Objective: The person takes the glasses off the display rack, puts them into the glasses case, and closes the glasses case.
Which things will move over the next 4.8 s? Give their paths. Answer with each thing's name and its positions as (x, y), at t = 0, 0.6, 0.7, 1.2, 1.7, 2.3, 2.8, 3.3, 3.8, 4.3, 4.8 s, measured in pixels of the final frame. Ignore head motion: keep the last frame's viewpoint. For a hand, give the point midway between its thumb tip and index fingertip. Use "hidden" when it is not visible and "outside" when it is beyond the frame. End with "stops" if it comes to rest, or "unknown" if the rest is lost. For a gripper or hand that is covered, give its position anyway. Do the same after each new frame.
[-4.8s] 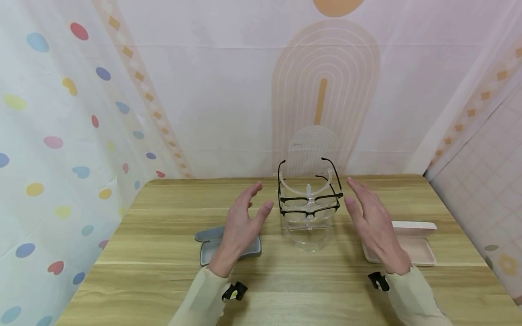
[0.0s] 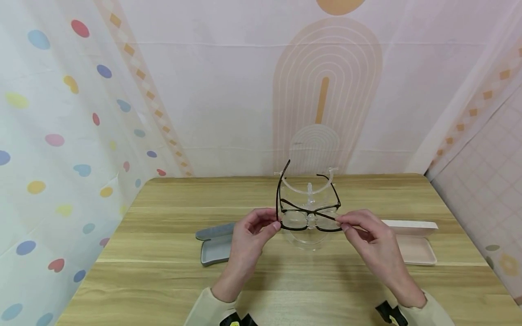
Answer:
black half-rim glasses: (312, 225) (311, 225) (311, 225) (309, 225) (309, 226) (309, 226) (308, 226) (307, 226) (302, 225) (292, 225) (281, 225)
left hand: (267, 218) (267, 219) (267, 220) (266, 218) (267, 220) (268, 223) (268, 224) (267, 226) (260, 224) (249, 225) (238, 227)
right hand: (328, 223) (327, 225) (327, 226) (325, 225) (324, 225) (323, 225) (326, 224) (324, 221) (318, 224) (311, 223) (300, 222)

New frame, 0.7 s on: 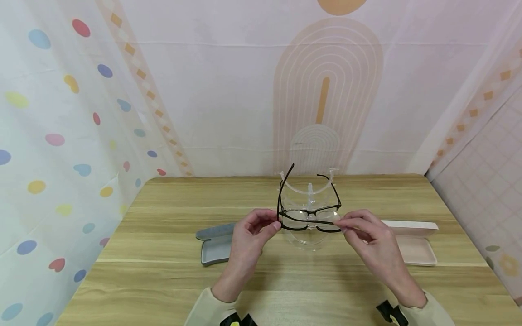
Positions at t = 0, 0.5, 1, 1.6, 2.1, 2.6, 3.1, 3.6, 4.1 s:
black half-rim glasses: (312, 225) (310, 226) (310, 226) (309, 226) (309, 226) (308, 226) (302, 225) (293, 225) (282, 225)
left hand: (267, 220) (267, 218) (267, 220) (268, 223) (268, 224) (267, 226) (261, 224) (250, 225) (239, 227)
right hand: (328, 226) (326, 226) (325, 225) (324, 225) (326, 225) (325, 222) (318, 224) (311, 223) (300, 222)

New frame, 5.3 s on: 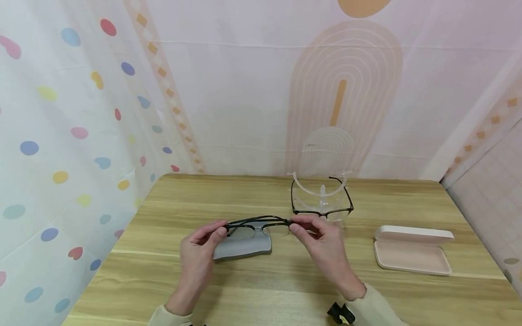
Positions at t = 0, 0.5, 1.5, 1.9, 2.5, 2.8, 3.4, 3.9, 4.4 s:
black half-rim glasses: (259, 227) (247, 229) (239, 238) (239, 239) (242, 239) (243, 241) stops
left hand: (215, 224) (204, 228) (199, 238) (200, 239) (204, 238) (204, 240) (205, 241) (204, 241) (193, 239)
right hand: (278, 223) (265, 226) (254, 233) (253, 232) (255, 233) (254, 234) (254, 236) (255, 236) (258, 236)

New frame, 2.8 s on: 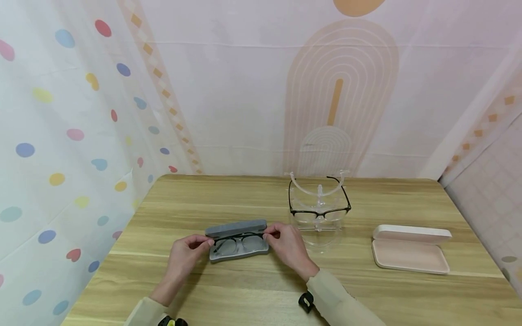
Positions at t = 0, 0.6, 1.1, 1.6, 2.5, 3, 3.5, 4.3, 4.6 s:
left hand: (202, 240) (202, 242) (202, 242) (191, 240) (202, 228) (203, 232) (202, 239) (203, 245) (203, 247)
right hand: (252, 234) (251, 236) (253, 236) (256, 236) (247, 220) (246, 228) (247, 235) (247, 240) (246, 243)

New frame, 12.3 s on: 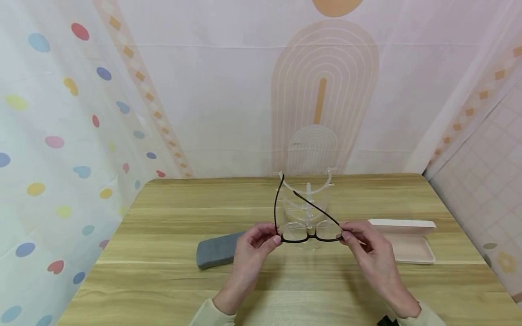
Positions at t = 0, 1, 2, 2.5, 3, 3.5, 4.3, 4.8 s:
black rectangular glasses: (312, 235) (309, 234) (305, 234) (306, 235) (307, 234) (308, 235) (319, 238) (336, 239)
left hand: (267, 233) (265, 232) (265, 230) (266, 232) (268, 235) (269, 236) (279, 240) (294, 240)
right hand: (329, 230) (324, 235) (322, 236) (322, 236) (323, 236) (323, 235) (337, 236) (355, 237)

